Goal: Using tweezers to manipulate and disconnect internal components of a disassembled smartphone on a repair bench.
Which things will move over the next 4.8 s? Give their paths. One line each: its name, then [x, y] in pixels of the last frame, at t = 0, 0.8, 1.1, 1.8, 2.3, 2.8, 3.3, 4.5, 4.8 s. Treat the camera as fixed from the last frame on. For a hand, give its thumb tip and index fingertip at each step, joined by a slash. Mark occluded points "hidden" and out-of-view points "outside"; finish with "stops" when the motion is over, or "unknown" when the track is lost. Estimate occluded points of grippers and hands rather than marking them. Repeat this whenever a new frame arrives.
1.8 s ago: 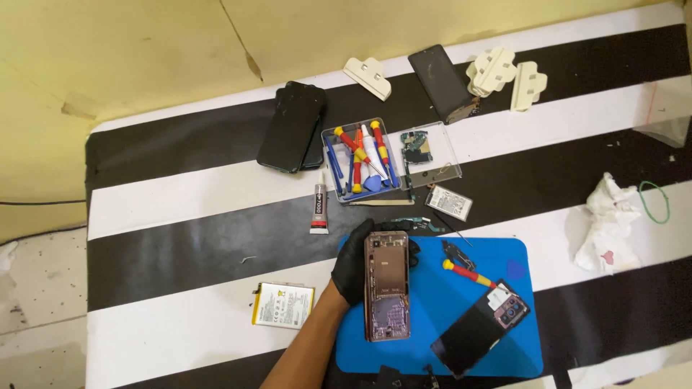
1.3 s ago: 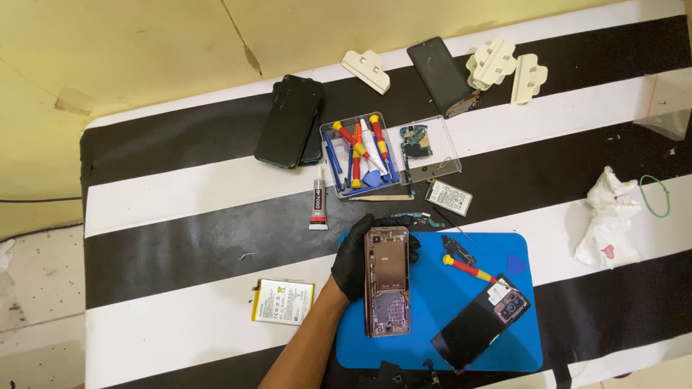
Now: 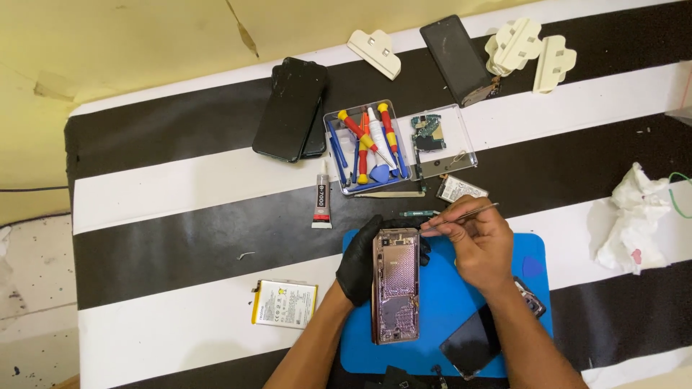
pink phone chassis: [397, 285] [396, 286] [397, 285] [397, 286] [396, 287] [393, 286] [383, 279] [398, 279] [402, 279]
metal tweezers: [463, 217] [470, 224] [420, 264] [415, 265] [409, 279] [415, 279] [457, 252] [470, 208] [482, 197]
left hand: [401, 212]/[416, 221] [403, 211]/[417, 220] [389, 208]/[411, 218] [387, 212]/[411, 220] [381, 214]/[402, 223] [383, 214]/[407, 223] [366, 210]/[395, 213] [370, 198]/[405, 215] [374, 190]/[404, 206]
right hand: [443, 222]/[448, 220] [448, 230]/[453, 231] [405, 273]/[408, 268] [397, 269]/[402, 267] [391, 280]/[393, 282] [396, 282]/[399, 284] [432, 264]/[445, 252] [460, 203]/[467, 198] [478, 193]/[479, 186]

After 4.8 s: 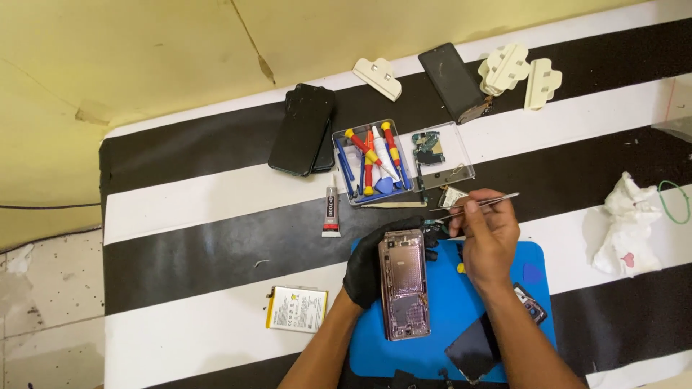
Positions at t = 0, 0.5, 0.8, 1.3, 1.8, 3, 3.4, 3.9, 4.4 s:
metal tweezers: [476, 205] [455, 224] [457, 220] [453, 228] [453, 230] stops
left hand: [376, 201]/[406, 217] [351, 211]/[374, 221] [347, 207]/[369, 215] [385, 211]/[407, 219] [390, 221]/[412, 227] [384, 226]/[407, 229] [385, 221]/[404, 227] [396, 218]/[407, 225] [385, 217]/[406, 228]
right hand: [472, 202]/[473, 196] [444, 229]/[445, 224] [447, 225]/[448, 221] [443, 227]/[446, 228] [442, 226]/[445, 227] [444, 229]/[447, 233] stops

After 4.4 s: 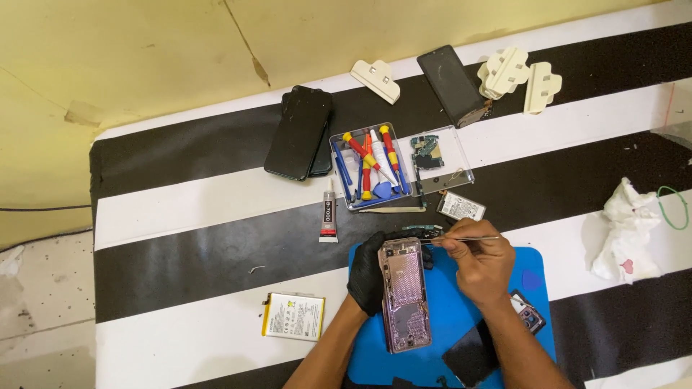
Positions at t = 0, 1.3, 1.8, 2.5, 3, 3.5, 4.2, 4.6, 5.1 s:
metal tweezers: [458, 240] [438, 244] [431, 241] [422, 249] [424, 246] [423, 249] [415, 261] [411, 266] [419, 286]
left hand: [384, 221]/[405, 232] [396, 239]/[408, 231] [393, 236]/[406, 230] [389, 246]/[394, 228] [386, 250]/[386, 230] [388, 251]/[388, 231] [379, 242]/[382, 227] [375, 237]/[382, 226] [370, 235]/[382, 228]
right hand: [444, 235]/[446, 239] [423, 239]/[424, 245] [414, 235]/[416, 241] [407, 244]/[408, 255] [409, 240]/[409, 249] [406, 243]/[406, 249] [401, 254]/[397, 264] [401, 261]/[396, 270] [400, 278]/[400, 296]

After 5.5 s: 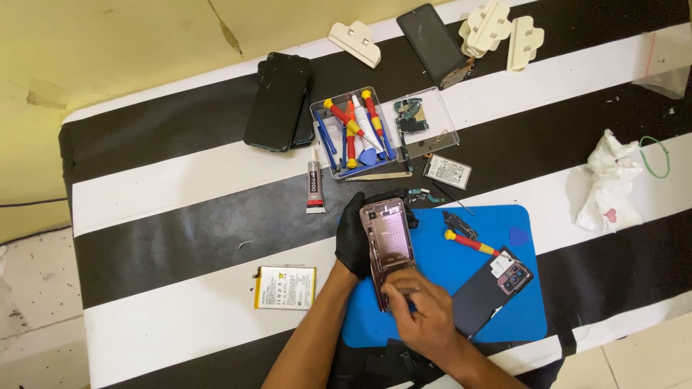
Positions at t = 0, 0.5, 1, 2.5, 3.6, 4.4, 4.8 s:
pink phone chassis: [390, 255] [386, 253] [387, 253] [391, 277] stops
metal tweezers: [402, 291] [407, 321] [443, 321] hidden [459, 179] [409, 221] [405, 218]
black phone back cover with camera lenses: [487, 294] [487, 294] [487, 294] [502, 256] [362, 217] [383, 229] [384, 229]
left hand: [359, 199]/[375, 202] [353, 197]/[381, 204] [355, 193]/[397, 190] [407, 235]/[404, 204] [346, 187]/[376, 182] [364, 188]/[404, 187] [362, 198]/[396, 203]
right hand: [388, 286]/[393, 297] [390, 316]/[387, 316] [431, 318]/[424, 319] [535, 236]/[543, 216] [430, 198]/[434, 190] [382, 229]/[391, 219] [382, 227]/[391, 217]

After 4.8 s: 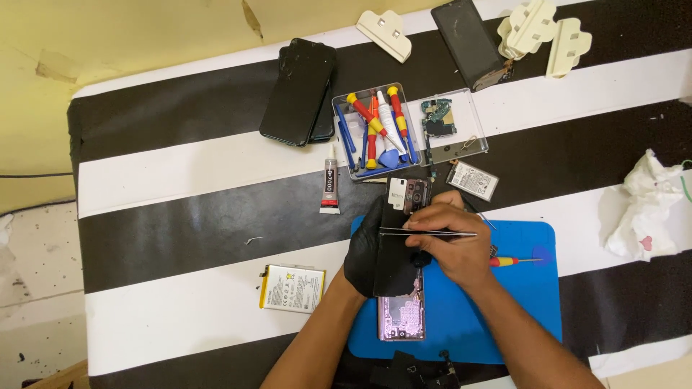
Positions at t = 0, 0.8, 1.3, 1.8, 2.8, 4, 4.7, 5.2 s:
metal tweezers: [428, 232] [526, 206] [495, 212] [497, 215] [492, 223] [445, 239] [456, 237] [448, 230]
left hand: [379, 202]/[415, 210] [362, 197]/[414, 204] [368, 198]/[411, 202] [368, 199]/[412, 206] [362, 195]/[413, 199] [364, 193]/[405, 194] [362, 193]/[410, 201] [362, 193]/[409, 198]
right hand: [403, 240]/[413, 229] [500, 208]/[506, 200] [459, 227]/[468, 212] [453, 226]/[470, 219] [451, 233]/[464, 229] [436, 210]/[438, 212] [445, 208]/[445, 213] [443, 205]/[444, 210]

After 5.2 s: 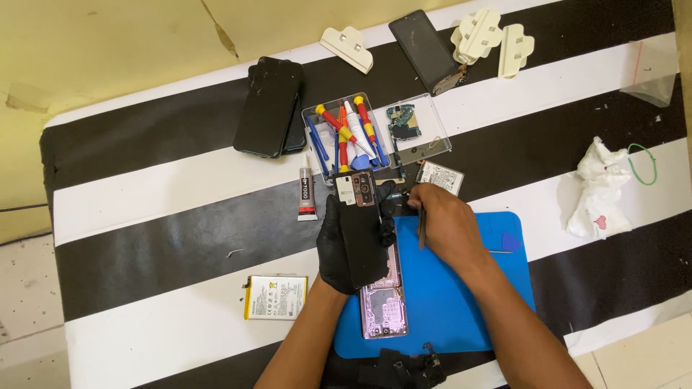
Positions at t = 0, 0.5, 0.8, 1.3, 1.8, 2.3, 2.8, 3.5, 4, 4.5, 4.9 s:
metal tweezers: [421, 225] [443, 234] [447, 247] [463, 232] [544, 194] [440, 206] [404, 230] [403, 236] [402, 241] [403, 235] [400, 235]
black phone back cover with camera lenses: [362, 229] [362, 229] [361, 231] [362, 229] [363, 229] [372, 234] [380, 248] stops
left hand: [337, 196]/[381, 197] [338, 191]/[384, 196] [334, 198]/[383, 198] [339, 200]/[389, 196] [334, 199]/[386, 193] [347, 204]/[391, 205] [358, 205]/[391, 213] [369, 208]/[396, 220] [372, 205]/[402, 215] [369, 204]/[399, 217] [367, 201]/[399, 212]
right hand: [414, 201]/[415, 206] [423, 215]/[422, 217] [420, 218]/[415, 220] [439, 216]/[428, 207] [490, 183]/[472, 176] [415, 212]/[409, 203] [382, 232]/[391, 231] [381, 235]/[392, 239] [379, 240]/[390, 245] stops

